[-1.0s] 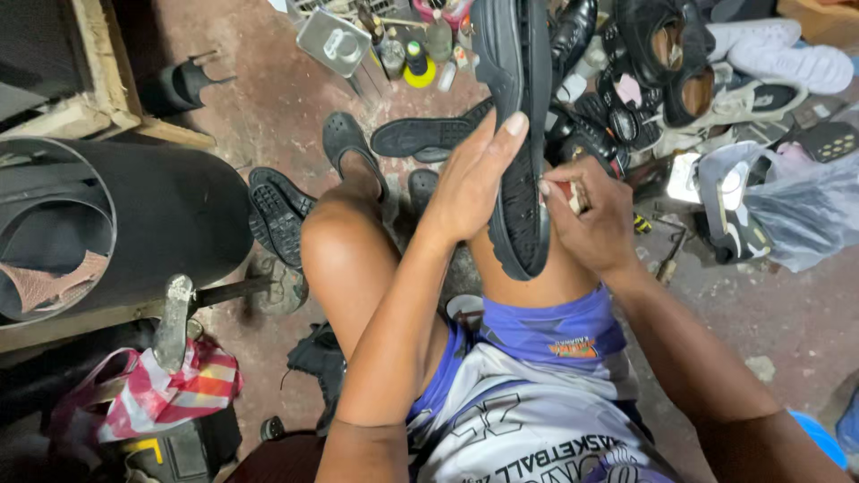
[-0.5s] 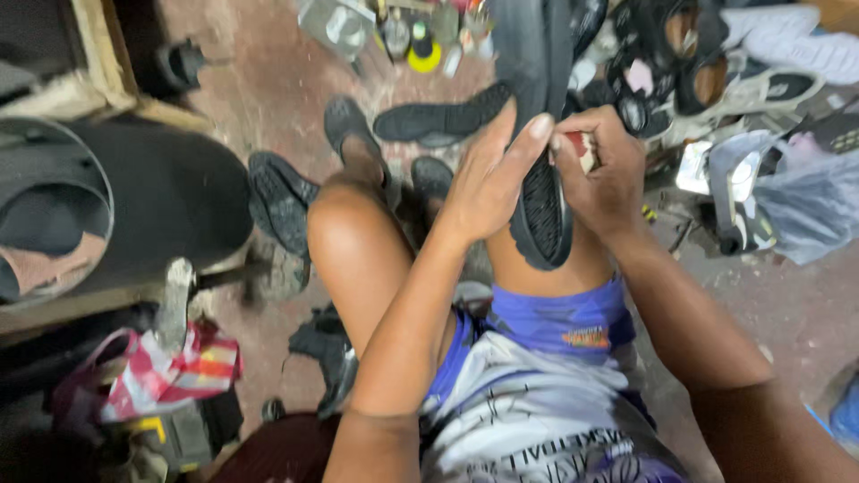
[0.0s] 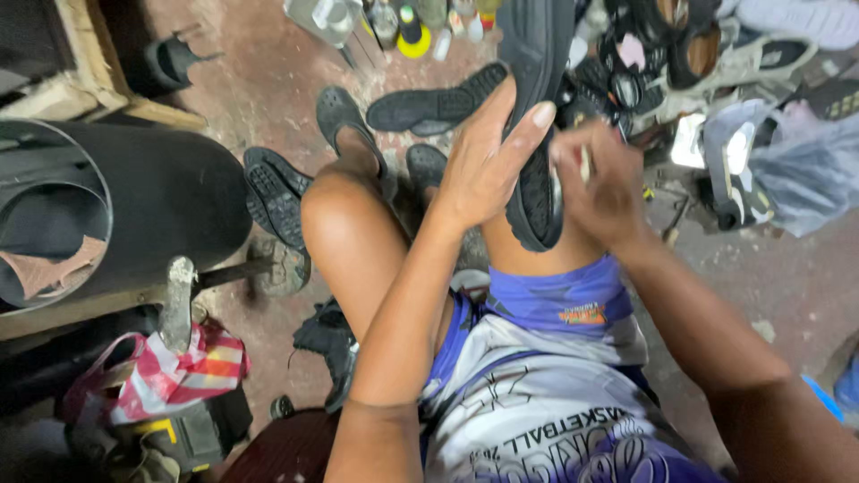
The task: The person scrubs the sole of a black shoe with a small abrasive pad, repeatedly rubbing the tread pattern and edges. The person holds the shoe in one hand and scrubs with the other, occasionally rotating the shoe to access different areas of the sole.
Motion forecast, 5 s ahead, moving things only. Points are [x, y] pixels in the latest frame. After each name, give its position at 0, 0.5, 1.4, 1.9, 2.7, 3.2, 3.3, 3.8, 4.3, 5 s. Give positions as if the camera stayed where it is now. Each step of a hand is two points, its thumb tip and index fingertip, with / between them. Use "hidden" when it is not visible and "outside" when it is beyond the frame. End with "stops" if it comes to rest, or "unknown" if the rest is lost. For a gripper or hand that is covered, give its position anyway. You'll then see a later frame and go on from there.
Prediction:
black rubber shoe sole: [536, 87] [503, 74] [446, 59] [464, 54] [461, 52] [465, 51] [470, 55] [396, 84] [416, 116] [416, 53]
small red and white abrasive pad: [577, 161] [610, 96] [574, 118] [552, 144] [556, 158] [559, 139] [562, 85] [551, 121] [560, 159] [543, 102]
left hand: [540, 112]/[540, 64] [500, 107]/[520, 63] [486, 147]/[492, 70] [471, 104]/[487, 54] [474, 111]/[489, 52] [475, 106]/[499, 55] [476, 109]/[499, 61] [514, 182]/[492, 76] [544, 211]/[511, 95] [519, 183]/[498, 127]
right hand: [562, 154]/[566, 157] [595, 85]/[603, 83] [557, 116]/[570, 102] [527, 127]/[537, 128] [530, 139]/[539, 139] [537, 134]/[542, 135] [550, 59]/[554, 62] [536, 112]/[552, 108] [540, 149]/[548, 147] [520, 99]/[530, 97]

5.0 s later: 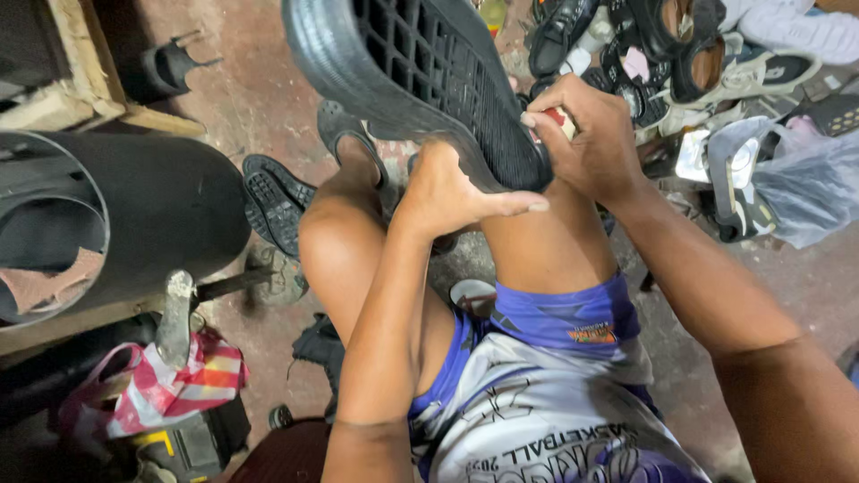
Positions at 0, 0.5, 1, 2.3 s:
black rubber shoe sole: [427, 74] [397, 111] [436, 220] [431, 155]
small red and white abrasive pad: [554, 122] [555, 120] [538, 167] [596, 90]
left hand: [532, 206]/[508, 147] [520, 217]/[503, 137] [532, 222]/[506, 122] [547, 203]/[466, 65]
right hand: [531, 119]/[541, 117] [543, 108]/[549, 103] [542, 161]/[542, 152] [587, 76]/[594, 69]

